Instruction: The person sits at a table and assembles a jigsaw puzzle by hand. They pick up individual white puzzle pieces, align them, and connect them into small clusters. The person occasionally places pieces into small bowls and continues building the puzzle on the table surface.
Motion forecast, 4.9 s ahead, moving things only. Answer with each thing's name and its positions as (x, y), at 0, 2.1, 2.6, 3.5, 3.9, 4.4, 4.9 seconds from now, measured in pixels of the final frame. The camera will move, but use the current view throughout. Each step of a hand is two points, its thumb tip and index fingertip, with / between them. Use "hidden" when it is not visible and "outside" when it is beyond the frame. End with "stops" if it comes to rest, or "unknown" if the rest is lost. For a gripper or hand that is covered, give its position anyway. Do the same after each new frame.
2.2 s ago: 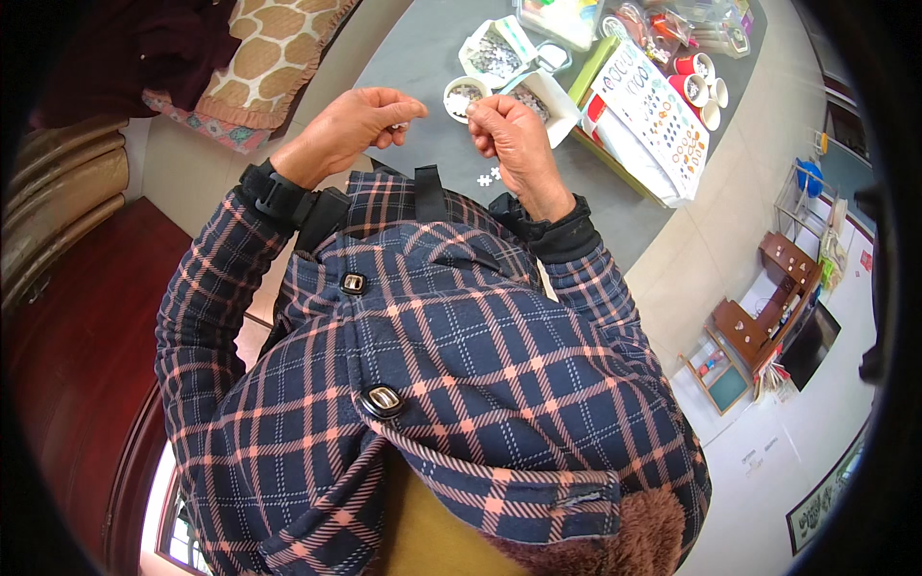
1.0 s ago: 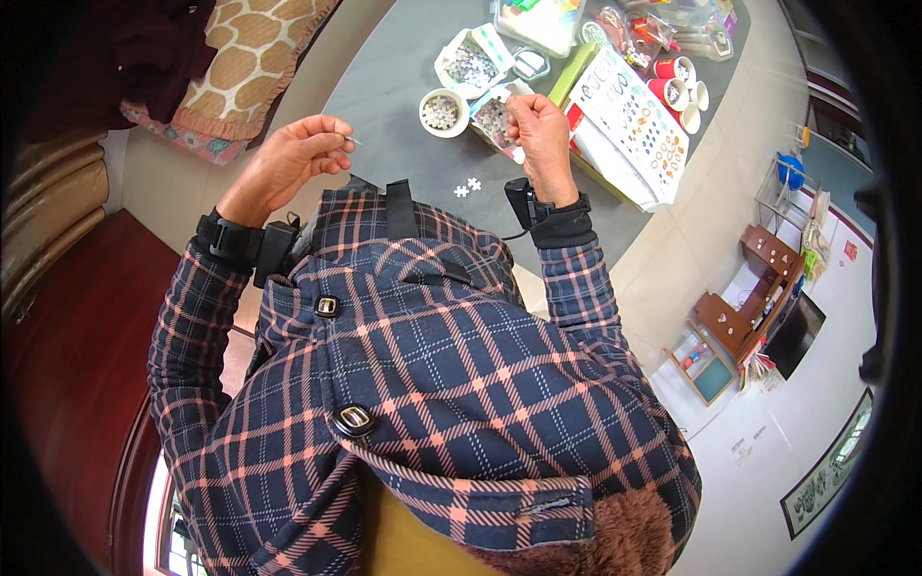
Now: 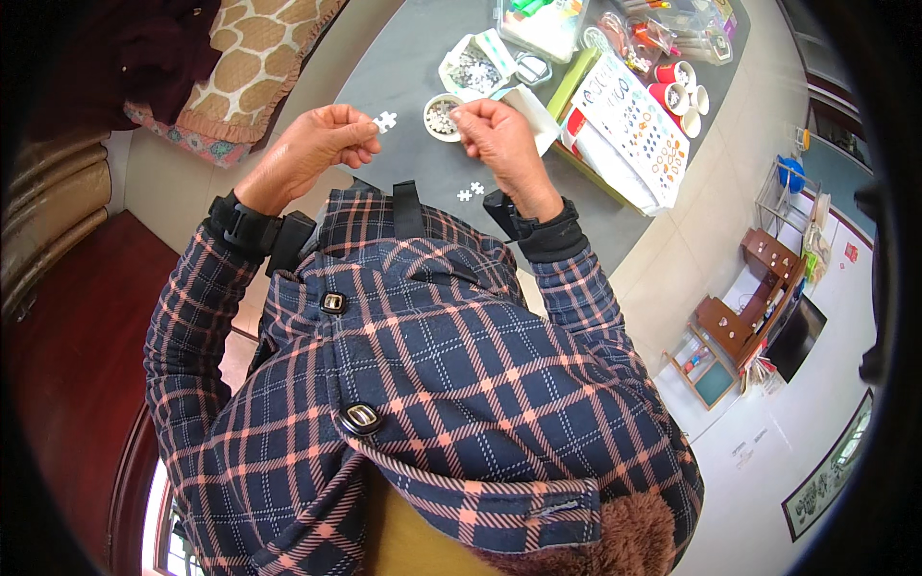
white jigsaw piece: (477, 189) (464, 180) (453, 166) (464, 242) (499, 307) (550, 277) (634, 212)
white jigsaw piece: (464, 194) (464, 194) (430, 168) (391, 139) hidden hidden hidden
left hand: (374, 124)/(371, 136) (339, 134)/(338, 142) (352, 154)/(348, 162) (396, 138)/(394, 124) (354, 94)/(348, 90) (327, 90)/(325, 90) (335, 142)/(334, 144)
right hand: (456, 113)/(453, 120) (455, 185)/(472, 165) (454, 169)/(463, 160) (473, 239)/(470, 240) (507, 305)/(505, 303) (557, 277)/(555, 272) (636, 214)/(636, 212)

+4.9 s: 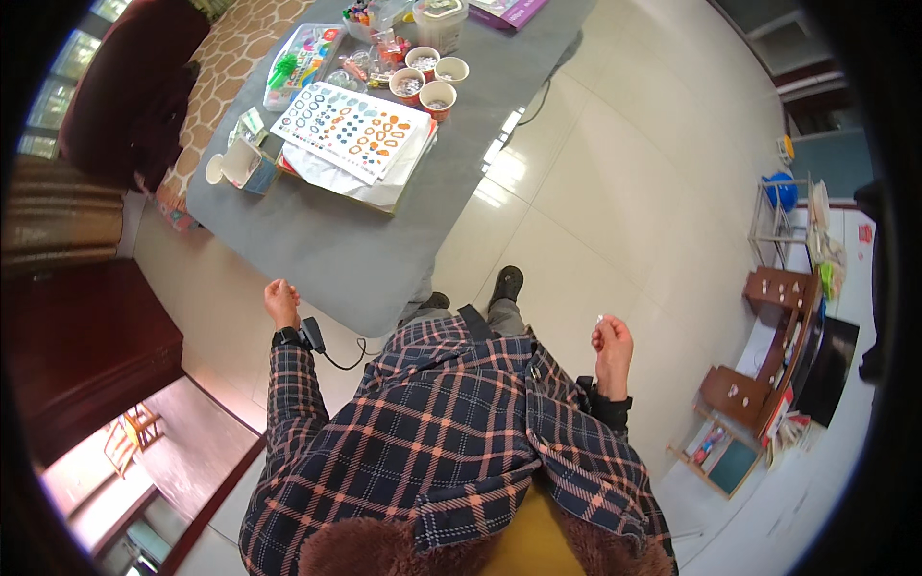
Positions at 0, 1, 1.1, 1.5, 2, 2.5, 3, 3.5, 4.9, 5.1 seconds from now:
white jigsaw piece: (599, 320) (530, 109) (528, 91) (505, 54) (485, 4) outside (506, 3) (510, 4) (515, 8) (519, 9)
white jigsaw piece: hidden (382, 186) (381, 170) (359, 180) (409, 170) (434, 151) (406, 122) (408, 112) hidden (424, 117)
left hand: (283, 279)/(283, 280) (386, 196)/(376, 188) (386, 180)/(377, 174) (366, 185)/(354, 184) (414, 166)/(396, 173) (442, 141)/(419, 153) (414, 116)/(392, 129) (417, 105)/(397, 116) unknown
right hand: (603, 321)/(603, 318) (536, 113)/(526, 105) (534, 97)/(525, 88) (508, 58)/(500, 53) (492, 8)/(479, 4) outside (512, 5)/(505, 1) (516, 7)/(510, 3) (521, 8)/(513, 7) (524, 8)/(516, 7)

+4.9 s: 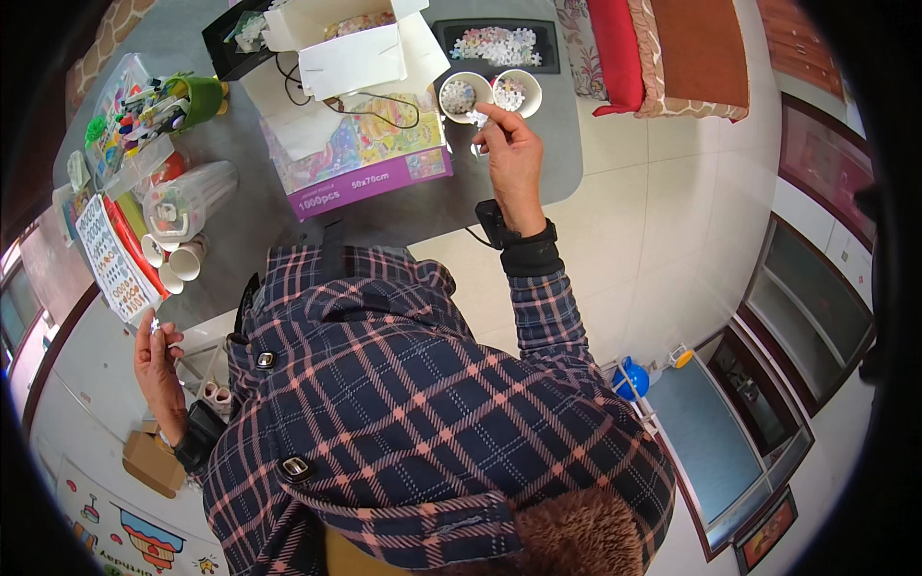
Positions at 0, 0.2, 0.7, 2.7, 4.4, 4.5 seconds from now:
white jigsaw piece: (477, 117) (483, 123) (512, 135) (539, 137) (498, 175) (499, 175)
white jigsaw piece: hidden (157, 326) (161, 329) (174, 334) hidden hidden
right hand: (489, 125)/(478, 111) (495, 129)/(483, 114) (522, 142)/(516, 127) (548, 140)/(553, 132) (509, 171)/(508, 176) (512, 171)/(511, 175)

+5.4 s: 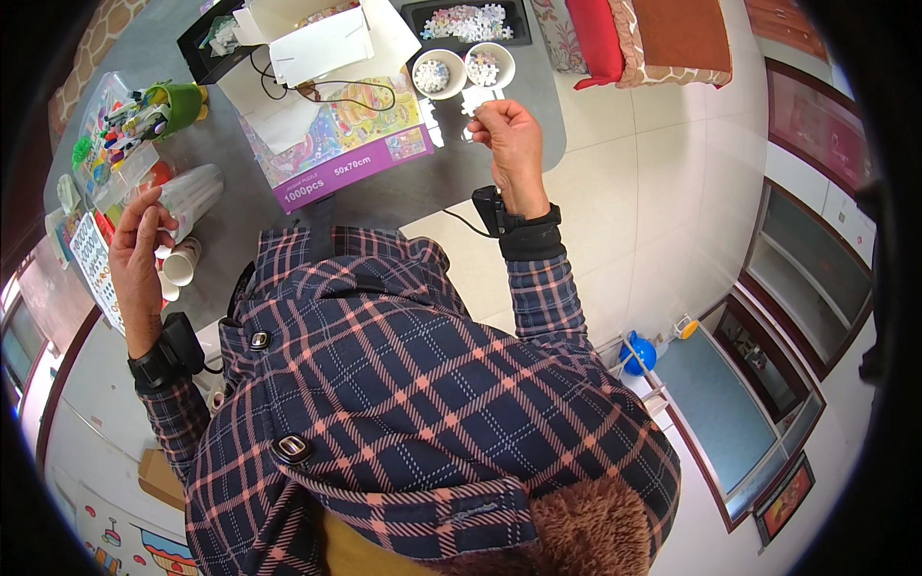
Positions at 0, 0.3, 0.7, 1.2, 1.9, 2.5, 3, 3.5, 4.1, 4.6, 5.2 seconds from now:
white jigsaw piece: (470, 108) (466, 103) (460, 100) (458, 94) (467, 83) (469, 85) (464, 95) (457, 107) (461, 122) (462, 138) (454, 138)
left hand: (150, 210)/(160, 188) (148, 216)/(158, 196) (141, 230)/(149, 209) (139, 242)/(145, 220) (141, 260)/(144, 240) (143, 259)/(147, 239) (146, 257)/(152, 238) (149, 255)/(155, 235) (151, 260)/(156, 241) (153, 274)/(157, 255) (161, 303)/(161, 283)
right hand: (481, 108)/(483, 107) (477, 108)/(474, 96) (471, 110)/(472, 103) (466, 107)/(471, 100) (469, 105)/(472, 98) (472, 105)/(475, 98) (469, 113)/(474, 106) (466, 123)/(470, 117) (466, 132)/(471, 127) (464, 138)/(467, 135) (486, 156)/(488, 152)

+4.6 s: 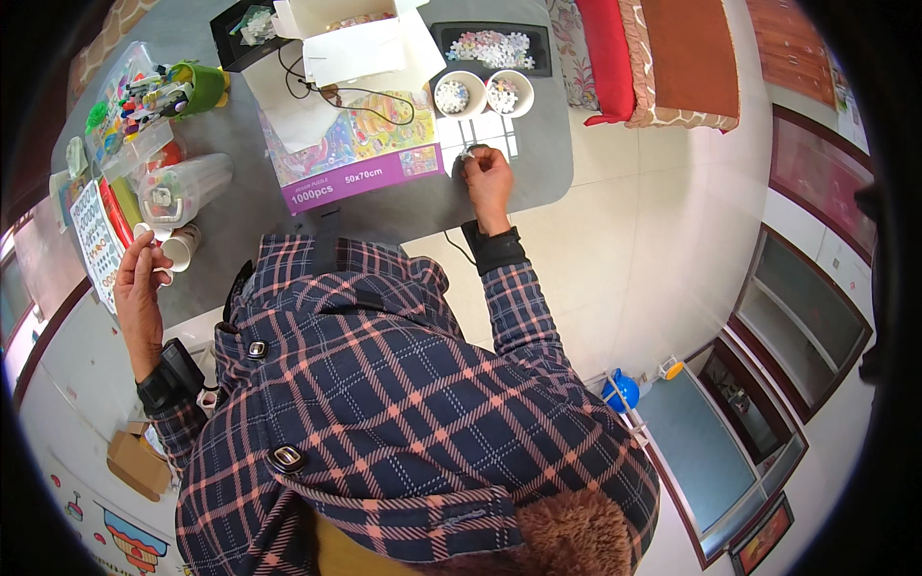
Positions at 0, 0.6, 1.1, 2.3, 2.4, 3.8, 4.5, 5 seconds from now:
white jigsaw piece: (467, 156) (459, 155) (459, 155) (459, 155) (459, 155) (338, 184) hidden hidden
white jigsaw piece: hidden hidden hidden (200, 361) (199, 360) (321, 188) (301, 171) (293, 171)
left hand: (145, 251)/(151, 232) (149, 281)/(152, 261) (166, 273)/(171, 255) (194, 365)/(198, 356) (193, 361)/(198, 352) (316, 202)/(320, 178) (296, 181)/(298, 164) (286, 182)/(290, 164)
right hand: (469, 157)/(472, 154) (489, 177)/(491, 173) (476, 224)/(477, 220) (376, 207)/(371, 193) (376, 211)/(371, 197) (332, 188)/(332, 181) (381, 180)/(378, 171) (371, 182)/(361, 162)

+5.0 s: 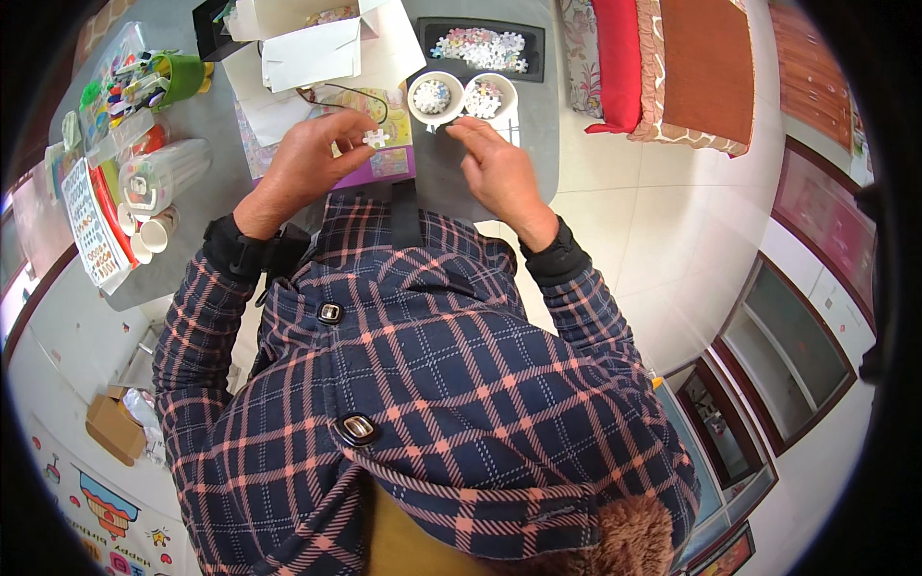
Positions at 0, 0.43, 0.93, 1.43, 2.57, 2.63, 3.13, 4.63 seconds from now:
white jigsaw piece: (376, 138) (371, 148) (373, 150) (370, 152) (365, 157) (363, 157) (360, 155) (352, 156)
paper cup of puzzle pieces: (435, 96) (442, 108) (443, 112) (441, 110) (465, 147) (459, 146) (448, 131) (455, 135)
left hand: (368, 151)/(370, 129) (364, 162)/(365, 139) (367, 164)/(367, 143) (364, 165)/(365, 142) (360, 170)/(358, 149) (357, 171)/(355, 150) (355, 169)/(351, 150) (347, 170)/(343, 152)
right hand: (470, 152)/(457, 129) (454, 161)/(450, 131) (448, 161)/(446, 130) (448, 155)/(441, 130) (468, 184)/(469, 165) (462, 180)/(462, 161) (453, 172)/(448, 150) (522, 68)/(518, 57)

